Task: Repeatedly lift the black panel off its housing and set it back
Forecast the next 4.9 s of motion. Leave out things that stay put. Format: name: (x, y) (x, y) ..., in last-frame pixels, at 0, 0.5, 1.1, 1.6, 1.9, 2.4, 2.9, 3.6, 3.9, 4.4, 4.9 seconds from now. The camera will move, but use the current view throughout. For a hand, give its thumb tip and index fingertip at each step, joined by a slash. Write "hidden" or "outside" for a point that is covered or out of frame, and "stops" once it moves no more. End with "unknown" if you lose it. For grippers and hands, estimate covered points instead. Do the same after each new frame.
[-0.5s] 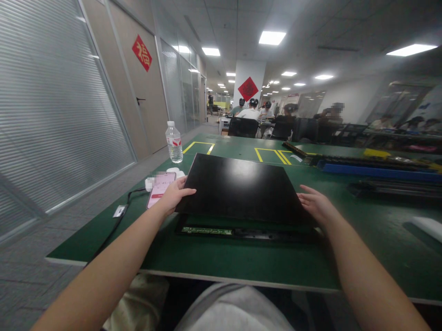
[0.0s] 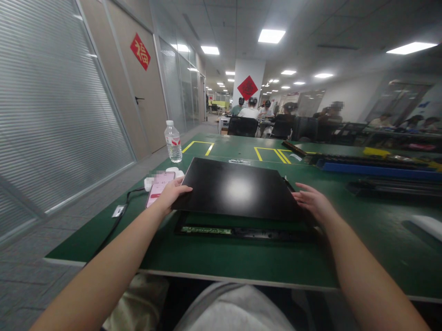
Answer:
black flat panel: (237, 188) (241, 192) (243, 196) (243, 196) (244, 197) (244, 196) (244, 196) (244, 197) (244, 195) (244, 197) (244, 199)
left hand: (194, 190)/(195, 180) (200, 195)/(200, 186) (203, 197)/(203, 188) (205, 199)/(205, 189) (205, 198)/(205, 188) (204, 196)/(200, 188) (203, 197)/(200, 188) (204, 197)/(200, 188) (204, 191)/(199, 186) (202, 194)/(198, 189) (201, 200)/(198, 197)
right hand: (298, 193)/(295, 185) (301, 192)/(299, 191) (303, 193)/(303, 194) (302, 195)/(301, 197) (302, 196)/(300, 198) stops

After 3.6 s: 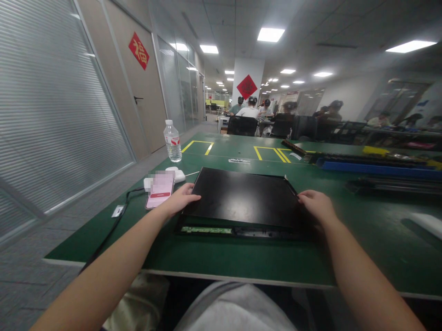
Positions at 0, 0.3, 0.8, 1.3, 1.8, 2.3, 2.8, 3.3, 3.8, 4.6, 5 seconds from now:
left hand: (203, 197)/(199, 188) (204, 190)/(199, 185) (202, 194)/(198, 189) (201, 200)/(198, 197) (201, 202)/(197, 196) (201, 202)/(197, 196) (191, 196)/(198, 198) (190, 196)/(198, 198) (196, 197)/(197, 197) (192, 197)/(199, 198) (191, 198)/(198, 198)

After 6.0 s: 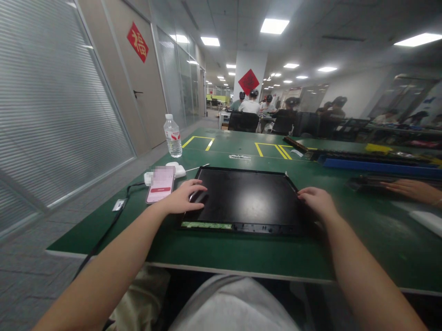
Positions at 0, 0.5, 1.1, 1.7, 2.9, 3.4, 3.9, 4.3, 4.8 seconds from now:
left hand: (202, 206)/(206, 192) (195, 221)/(210, 197) (197, 217)/(210, 199) (196, 192)/(199, 188) (191, 193)/(200, 187) (190, 193)/(199, 186) (190, 194)/(199, 183) (193, 192)/(201, 176) (193, 186)/(194, 175)
right hand: (302, 196)/(298, 195) (301, 197)/(298, 195) (301, 197)/(298, 196) (302, 196)/(298, 194) (302, 206)/(294, 199) (304, 206)/(295, 199) (304, 205)/(296, 198) stops

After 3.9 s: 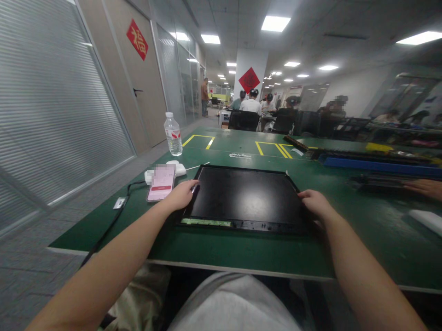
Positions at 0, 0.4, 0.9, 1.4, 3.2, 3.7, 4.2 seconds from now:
black flat panel: (244, 193) (244, 191) (244, 189) (244, 188) (251, 176) (285, 174) (317, 172)
left hand: (190, 192)/(200, 182) (194, 190)/(201, 174) (194, 185)/(194, 174) (200, 180)/(196, 172) (191, 169)/(194, 168) (194, 170)/(197, 172) (193, 171)/(198, 174)
right hand: (304, 204)/(296, 197) (303, 202)/(297, 198) (302, 201)/(296, 197) (302, 201)/(296, 197) (312, 177)/(299, 176) unknown

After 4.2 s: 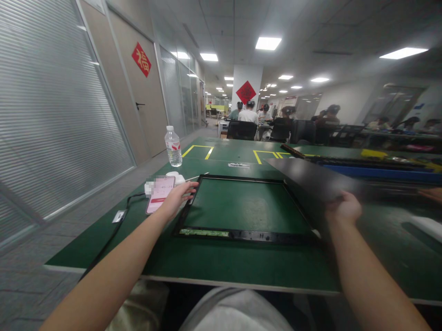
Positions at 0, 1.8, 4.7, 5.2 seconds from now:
black flat panel: (314, 179) (324, 190) (273, 181) (255, 188)
left hand: (193, 182)/(198, 185) (203, 208)/(205, 204) (192, 181)/(197, 182) (193, 186)/(198, 178)
right hand: (338, 192)/(341, 190) (325, 202)/(331, 198) (331, 190)/(330, 185) (315, 193)/(317, 190)

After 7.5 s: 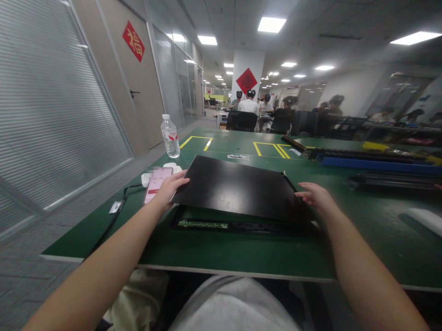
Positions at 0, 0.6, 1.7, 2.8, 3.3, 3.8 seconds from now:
left hand: (192, 180)/(195, 172) (198, 184)/(201, 178) (200, 186)/(200, 180) (200, 189)/(202, 178) stops

